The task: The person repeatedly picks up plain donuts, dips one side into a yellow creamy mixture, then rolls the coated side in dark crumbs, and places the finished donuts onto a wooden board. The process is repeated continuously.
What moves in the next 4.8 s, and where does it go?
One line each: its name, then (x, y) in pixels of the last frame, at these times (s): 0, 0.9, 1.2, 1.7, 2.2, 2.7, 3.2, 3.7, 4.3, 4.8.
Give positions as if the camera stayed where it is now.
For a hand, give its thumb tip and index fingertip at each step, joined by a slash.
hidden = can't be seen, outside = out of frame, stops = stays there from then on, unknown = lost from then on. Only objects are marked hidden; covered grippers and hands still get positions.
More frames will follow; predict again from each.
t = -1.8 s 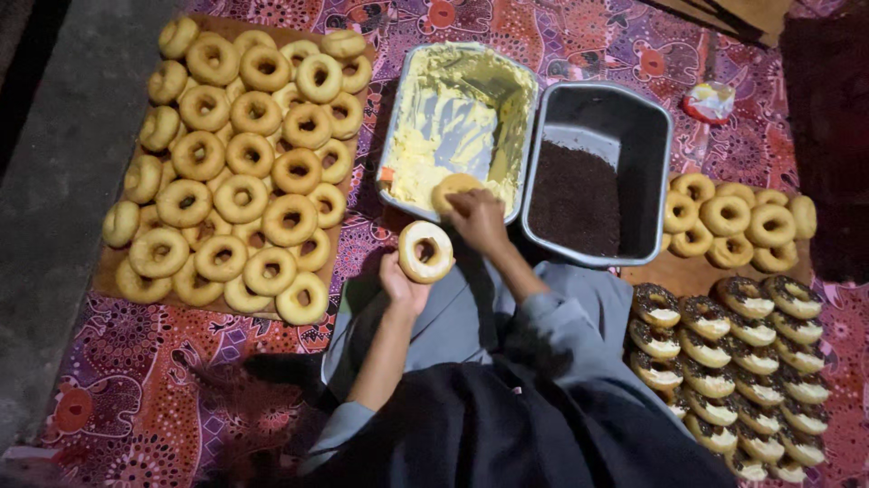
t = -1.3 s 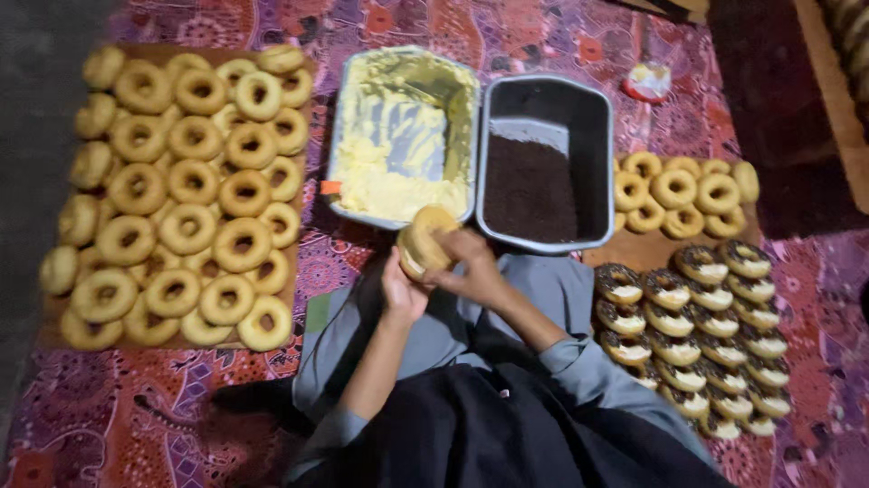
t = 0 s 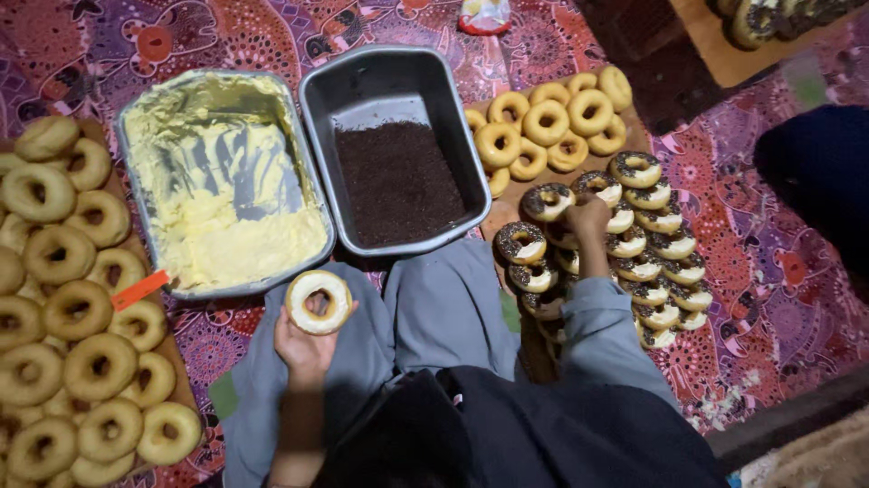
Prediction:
ring donut: (319, 301) (397, 203) (473, 204) (510, 216) stops
ring donut: (494, 179) (494, 179) (494, 179) (494, 179) (494, 179) (494, 179) (494, 179) (492, 172) (490, 163) (413, 352)
ring donut: (472, 123) (472, 123) (472, 123) (472, 123) (472, 123) (472, 123) (472, 123) (472, 123) (480, 129) (378, 300)
ring donut: (497, 144) (497, 144) (497, 144) (497, 144) (497, 144) (497, 143) (549, 111) stops
left hand: (281, 308)/(305, 292) (297, 299)/(318, 283) (281, 306)/(304, 287) (281, 299)/(304, 282) (289, 297)/(311, 279) (294, 295)/(316, 276) (290, 292)/(313, 273) (280, 297)/(306, 278) (281, 297)/(308, 278) (350, 290)/(362, 255)
right hand: (575, 209)/(577, 196) (397, 220)/(393, 208) (502, 197)/(488, 185) (532, 221)/(538, 208) (541, 216)/(574, 177) (503, 149)/(522, 145) (498, 138)/(509, 113) (468, 162)/(459, 145) (482, 157)/(474, 152) (426, 329)/(401, 314)

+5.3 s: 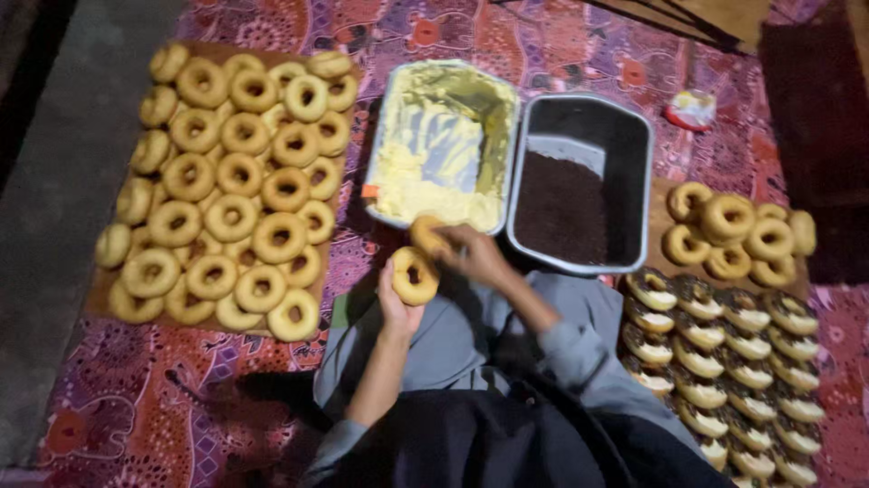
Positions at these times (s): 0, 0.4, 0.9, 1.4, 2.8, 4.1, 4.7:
ring donut: (432, 237) (400, 249) (437, 209) (453, 241) (654, 269) (661, 271) (661, 271)
ring donut: (413, 274) (392, 266) (412, 260) (422, 260) (474, 276) (694, 247) (661, 242)
ring donut: (725, 230) (725, 230) (725, 230) (725, 230) (725, 230) (725, 230) (651, 242)
left hand: (385, 261)/(406, 250) (369, 251)/(395, 237) (386, 258)/(400, 243) (398, 256)/(421, 242) (441, 269)/(467, 264) (457, 263)/(476, 260) (457, 262)/(478, 259)
right hand: (439, 253)/(437, 229) (415, 258)/(408, 245) (427, 240)/(426, 226) (454, 283)/(449, 251) (672, 275)/(677, 273) (711, 265)/(714, 257) (738, 224)/(759, 240)

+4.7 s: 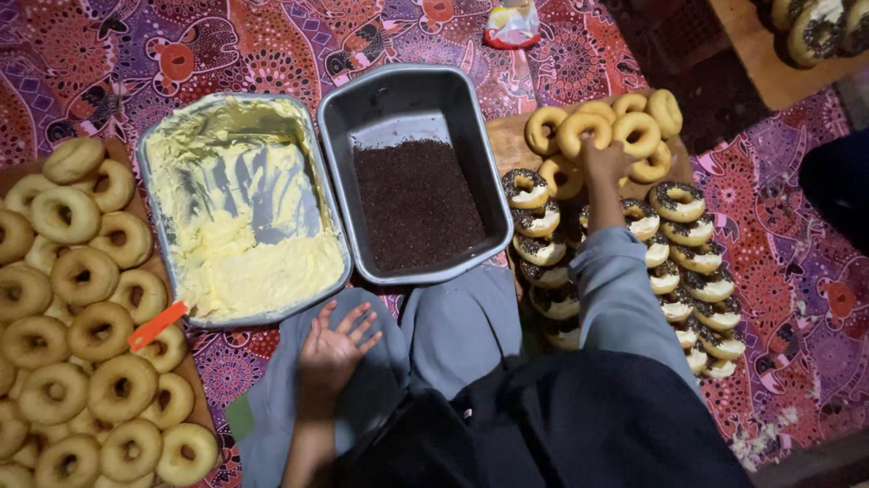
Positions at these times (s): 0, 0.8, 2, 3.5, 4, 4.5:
ring donut: (584, 136) (346, 322) (277, 334) (338, 326) (395, 340) (403, 239)
ring donut: (503, 204) (378, 293) (258, 300) (522, 158) (516, 168) (516, 168)
left hand: (311, 318)/(335, 302) (342, 321)/(327, 309) (236, 345)/(261, 312) (301, 329)/(330, 304) (370, 309)/(391, 301) (317, 324)/(336, 309)
right hand: (591, 135)/(617, 142) (387, 274)/(381, 269) (268, 334)/(252, 316) (541, 167)/(550, 152) (429, 292)/(408, 289) (402, 248)/(399, 228)

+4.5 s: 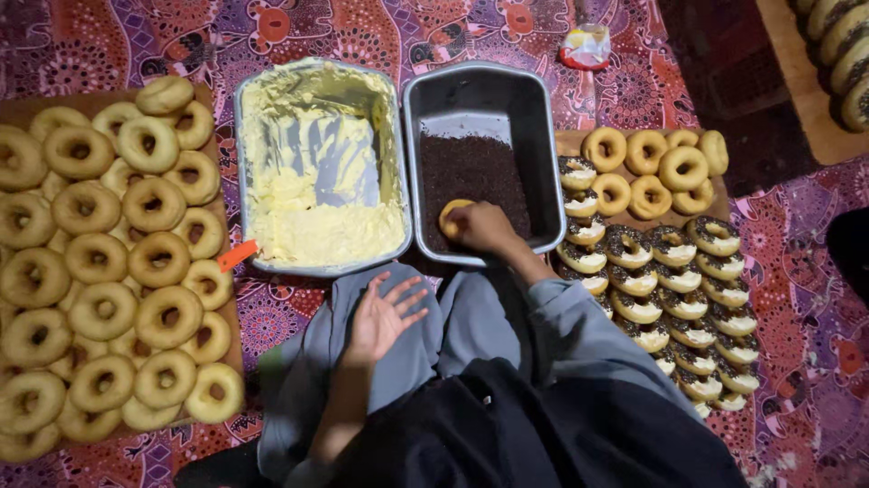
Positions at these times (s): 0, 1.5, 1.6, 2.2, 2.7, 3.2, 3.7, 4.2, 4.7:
ring donut: (459, 220) (572, 142) stops
ring donut: (610, 194) (610, 194) (607, 189) (469, 365) (321, 238) (315, 233) (326, 242) (367, 283) (461, 209)
ring donut: (604, 148) (606, 138) (610, 144) (441, 315) (316, 320) (305, 294) (316, 297) (342, 285) (379, 293)
left hand: (372, 284)/(391, 274) (359, 279)/(385, 265) (361, 279)/(386, 265) (431, 313)/(433, 277) (281, 317)/(313, 297) (265, 294)/(288, 280) (274, 302)/(301, 275) (311, 281)/(343, 257) (342, 291)/(369, 280)
right hand: (455, 228)/(453, 210) (603, 176)/(597, 142) (611, 177)/(603, 146) (479, 356)/(467, 341) (332, 255)/(318, 235) (316, 257)/(304, 239) (318, 259)/(313, 240) (393, 308)/(371, 274) (468, 214)/(467, 203)

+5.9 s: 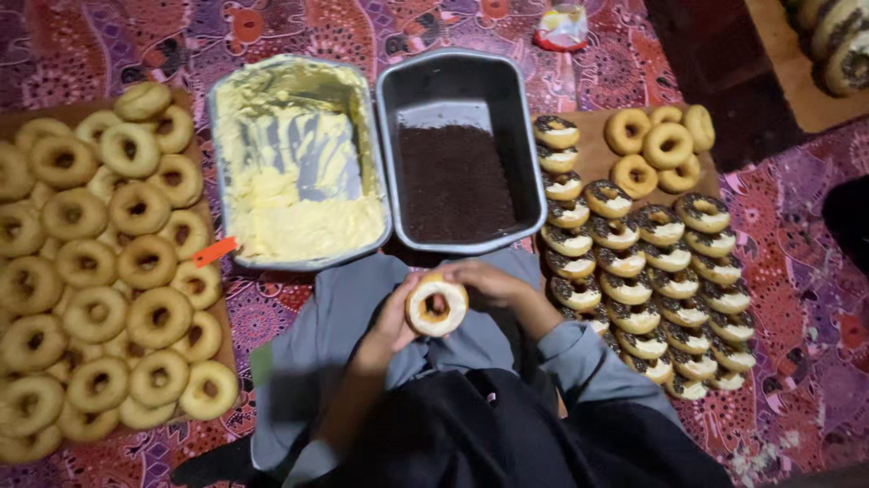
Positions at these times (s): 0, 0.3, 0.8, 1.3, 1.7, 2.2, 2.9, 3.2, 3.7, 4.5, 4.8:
ring donut: (436, 306) (439, 209) (542, 206) (603, 169) stops
ring donut: (633, 176) (633, 176) (633, 176) (633, 176) (633, 176) (633, 176) (534, 280) (381, 278) (313, 207) (314, 210) (290, 289)
ring donut: (667, 145) (667, 145) (667, 145) (667, 145) (676, 151) (650, 183) (480, 288) (373, 292) (259, 265) (311, 273) (307, 287)
left hand: (403, 280)/(425, 278) (350, 281)/(371, 273) (339, 285)/(365, 274) (349, 274)/(377, 265) (359, 269)/(387, 261) (362, 267)/(389, 259) (487, 339)/(468, 281) (345, 282)/(376, 261) (273, 270)/(259, 268) (276, 287)/(294, 259) (271, 285)/(292, 260)
right hand: (454, 273)/(431, 273) (440, 208)/(435, 192) (573, 203)/(558, 193) (623, 173)/(627, 165) (681, 154)/(697, 152) (647, 189)/(664, 155) (536, 271)/(531, 252) (387, 313)/(390, 275) (324, 208)/(314, 192) (315, 227)/(308, 203) (311, 309)/(298, 288)

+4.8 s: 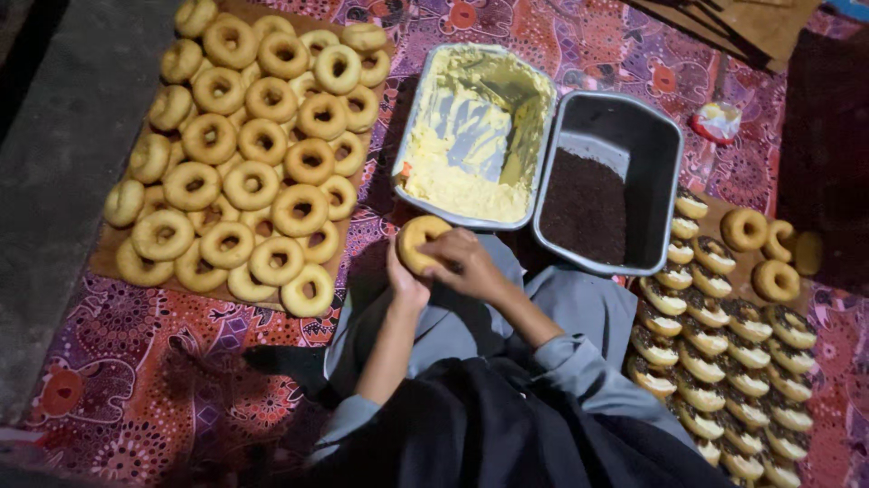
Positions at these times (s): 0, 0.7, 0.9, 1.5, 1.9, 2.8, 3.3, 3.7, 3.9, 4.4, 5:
ring donut: (426, 244) (494, 242) (536, 224) (618, 247) (722, 253) (714, 236) stops
ring donut: (413, 253) (464, 253) (477, 252) (477, 268) (474, 271) (551, 250) (557, 200) (670, 244) (736, 234) (702, 215) (698, 216)
left hand: (388, 238)/(411, 225) (446, 246)/(481, 238) (451, 245)/(476, 235) (456, 258)/(480, 251) (455, 252)/(482, 252) (499, 252)/(518, 262) (495, 241)/(522, 254) (491, 236)/(521, 249) (491, 232)/(521, 246) (492, 236)/(524, 251) (479, 237)/(505, 251)
right hand: (434, 269)/(431, 246) (491, 275)/(503, 240) (545, 250)/(546, 220) (644, 259)/(630, 236) (743, 269)/(749, 263) (585, 250)/(569, 237) (566, 211)/(566, 200) (703, 251)/(692, 240) (752, 250)/(761, 241) (717, 221)/(726, 214) (747, 234)/(777, 248)

